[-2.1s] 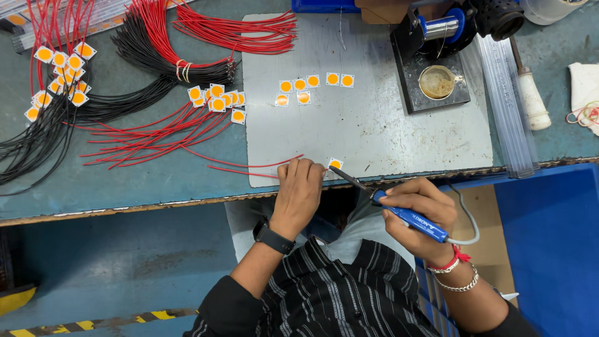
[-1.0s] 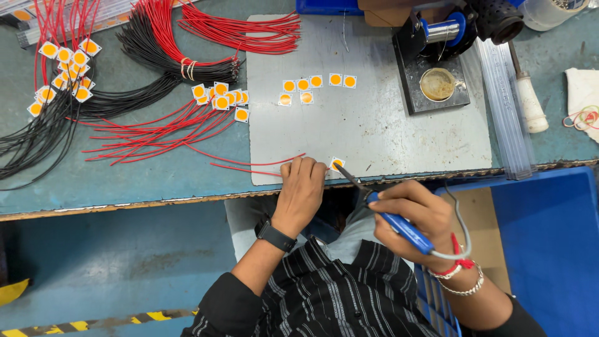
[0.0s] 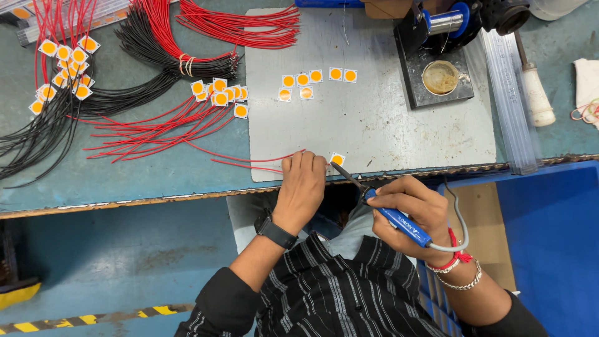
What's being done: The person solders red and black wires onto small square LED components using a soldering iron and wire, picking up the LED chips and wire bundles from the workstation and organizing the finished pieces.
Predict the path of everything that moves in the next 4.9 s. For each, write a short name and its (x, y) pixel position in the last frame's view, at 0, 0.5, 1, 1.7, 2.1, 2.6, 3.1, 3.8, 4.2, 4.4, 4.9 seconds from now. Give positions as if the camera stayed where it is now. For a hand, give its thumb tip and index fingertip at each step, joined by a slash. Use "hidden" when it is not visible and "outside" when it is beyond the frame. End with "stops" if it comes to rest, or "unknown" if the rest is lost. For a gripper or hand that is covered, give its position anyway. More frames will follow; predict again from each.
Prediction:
blue soldering iron: (374, 198) (372, 197) (381, 195) (431, 180) (407, 142) (259, 81) (330, 129) (327, 131) (383, 141) (406, 162) (388, 189)
square white and orange LED chip: (337, 160) (337, 160) (337, 160) (267, 103) hidden hidden hidden hidden hidden hidden hidden
square white and orange LED chip: (285, 94) (285, 94) (285, 94) (285, 94) (285, 94) (302, 123) (320, 154) (324, 158) (329, 159) stops
single red wire: (269, 169) (270, 170) (270, 170) (184, 153) hidden hidden hidden hidden hidden hidden hidden
single red wire: (247, 160) (247, 160) (247, 160) (247, 160) (238, 160) (232, 161) (238, 177) (255, 166) stops
left hand: (325, 168)/(323, 166) (324, 168)/(322, 166) (320, 170)/(322, 167) (246, 120)/(245, 121) (296, 153)/(292, 141) (286, 154)/(286, 150) (291, 169)/(291, 167) (312, 166)/(312, 162) (316, 167)/(315, 162) stops
right hand: (379, 212)/(373, 201) (376, 212)/(372, 199) (385, 209)/(381, 197) (431, 193)/(446, 180) (404, 160)/(412, 148) (275, 110)/(255, 90) (325, 164)/(320, 140) (327, 165)/(322, 138) (380, 166)/(386, 135) (412, 181)/(413, 160) (391, 200)/(392, 186)

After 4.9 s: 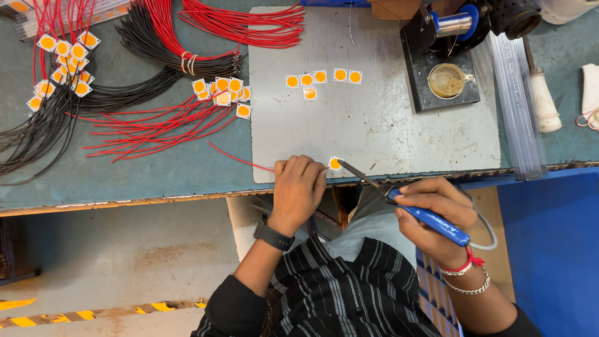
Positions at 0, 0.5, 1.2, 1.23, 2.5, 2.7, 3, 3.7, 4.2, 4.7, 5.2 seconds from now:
blue soldering iron: (396, 197) (383, 199) (381, 199) (383, 198) (428, 189) (432, 189) (442, 188) (466, 207) (469, 194) (390, 109) (305, 108)
square white and orange LED chip: (335, 164) (335, 164) (335, 164) (335, 164) (222, 77) (185, 63) (123, 16) hidden hidden hidden hidden
square white and orange LED chip: (310, 93) (310, 93) (310, 93) (310, 93) (310, 93) (310, 93) (310, 93) (310, 93) (310, 93) (310, 93) (318, 127)
small bunch of red wires: hidden hidden hidden hidden hidden hidden hidden hidden (295, 56) (232, 164) (243, 181)
left hand: (324, 170)/(323, 169) (325, 172)/(323, 171) (324, 172)/(324, 171) (324, 172)/(324, 171) (210, 92)/(207, 86) (170, 84)/(169, 81) (103, 52)/(105, 55) (283, 58)/(285, 50) (291, 57)/(294, 54) (277, 183)/(285, 174) (290, 177)/(291, 171)
right hand: (399, 208)/(401, 194) (386, 211)/(385, 198) (382, 211)/(380, 200) (385, 211)/(383, 199) (426, 201)/(436, 189) (432, 202)/(443, 190) (440, 197)/(451, 189) (462, 218)/(476, 207) (456, 205)/(480, 196) (378, 137)/(381, 117) (313, 138)/(299, 117)

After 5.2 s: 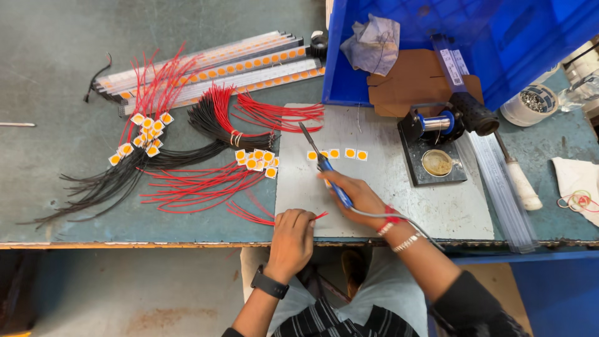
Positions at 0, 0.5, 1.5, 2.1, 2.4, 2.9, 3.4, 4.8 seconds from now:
blue soldering iron: (326, 167) (350, 184) (418, 227) (391, 233) (388, 233) (386, 234) (387, 234) (379, 234)
square white and orange LED chip: (338, 185) (342, 210) stops
small bunch of red wires: (271, 224) (277, 218) (281, 218) stops
left hand: (311, 222)/(313, 217) (318, 220)/(321, 213) (330, 223)/(328, 221) stops
right hand: (331, 191)/(321, 173) (342, 217)/(343, 191) (423, 237)/(425, 227) (397, 244)/(394, 234) (394, 244)/(392, 234) (393, 244)/(389, 236) (394, 243)/(389, 236) (388, 247)/(382, 239)

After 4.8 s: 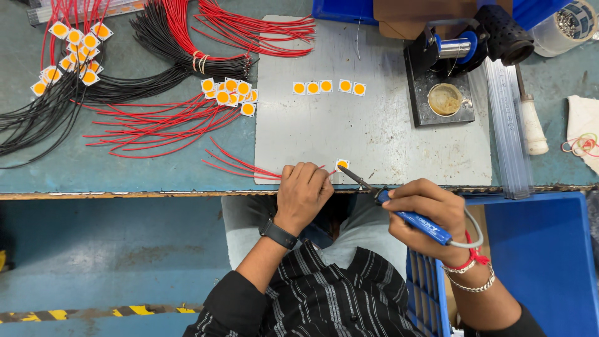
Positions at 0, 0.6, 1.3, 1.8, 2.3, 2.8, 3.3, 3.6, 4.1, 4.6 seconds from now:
blue soldering iron: (386, 198) (384, 199) (453, 197) (467, 196) (480, 176) (355, 77) (362, 154) (359, 150) (430, 197) (402, 212)
square white and orange LED chip: (343, 166) (343, 166) (343, 166) (218, 60) hidden hidden hidden hidden hidden hidden
square white and orange LED chip: (359, 89) (359, 89) (359, 89) (359, 89) (359, 89) (354, 128) (347, 173) stops
small bunch of red wires: (271, 176) (273, 176) (277, 179) (290, 183) (290, 183) (265, 180) (265, 174) (266, 172) stops
left hand: (325, 178)/(324, 176) (326, 178)/(325, 177) (330, 179)/(328, 177) (199, 93)/(195, 94) (283, 152)/(282, 141) (314, 175)/(313, 176) (321, 179)/(320, 175) (331, 185)/(332, 179) (334, 182)/(335, 176) (335, 181)/(335, 175)
right hand: (394, 212)/(389, 204) (391, 213)/(386, 205) (456, 204)/(462, 198) (470, 204)/(475, 201) (475, 189)/(494, 172) (349, 113)/(347, 89) (348, 186)/(349, 165) (348, 181)/(349, 159) (445, 214)/(437, 196) (405, 221)/(410, 211)

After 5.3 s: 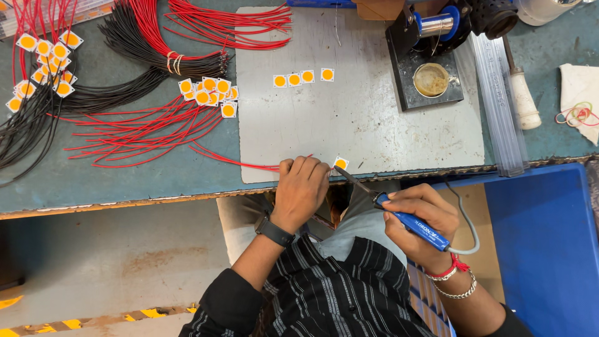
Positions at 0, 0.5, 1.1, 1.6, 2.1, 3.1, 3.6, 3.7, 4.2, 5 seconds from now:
blue soldering iron: (384, 201) (375, 203) (380, 203) (376, 204) (380, 201) (425, 193) (431, 188) (433, 181) (368, 93) (353, 138)
square white and orange LED chip: (341, 164) (341, 164) (341, 164) (341, 164) (341, 164) (327, 141) (119, 34) (210, 85) hidden hidden
square white and orange LED chip: (328, 74) (328, 74) (328, 74) (328, 74) (328, 74) (328, 74) (328, 74) (328, 74) (328, 74) (341, 165)
small bunch of red wires: (256, 167) (255, 168) (253, 168) (253, 167) (254, 167) (262, 175) (262, 175) (262, 175) (263, 196) (253, 187)
left hand: (326, 174)/(327, 167) (325, 174)/(325, 167) (325, 175)/(326, 166) (324, 176)/(325, 167) (325, 175)/(326, 166) (302, 158)/(303, 150) (114, 70)/(108, 68) (194, 104)/(181, 92) (313, 173)/(311, 170) (317, 179)/(319, 175)
right hand: (388, 213)/(388, 201) (378, 219)/(375, 206) (384, 214)/(384, 204) (380, 216)/(378, 205) (383, 216)/(381, 205) (424, 205)/(432, 198) (426, 198)/(443, 187) (427, 193)/(446, 182) (366, 119)/(364, 101) (344, 175)/(347, 149)

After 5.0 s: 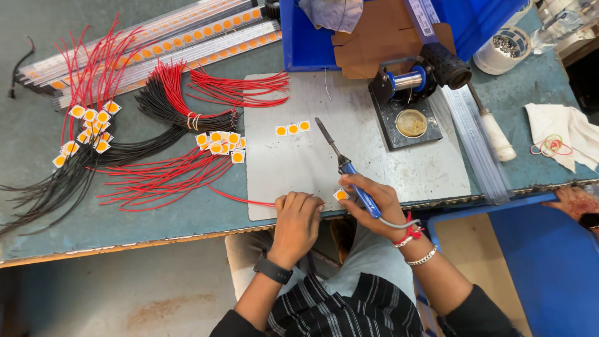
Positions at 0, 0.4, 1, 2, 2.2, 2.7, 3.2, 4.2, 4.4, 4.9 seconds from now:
blue soldering iron: (348, 169) (352, 179) (418, 220) (379, 223) (378, 224) (377, 225) (374, 225) (383, 224) (384, 224) (388, 224)
right hand: (343, 202)/(344, 179) (346, 210)/(349, 186) (429, 228)/(427, 217) (382, 230)/(385, 219) (382, 231)/(384, 219) (379, 231)/(382, 220) (378, 232)/(380, 221) (386, 232)/(389, 220) (388, 231)/(390, 220) (391, 231)/(396, 220)

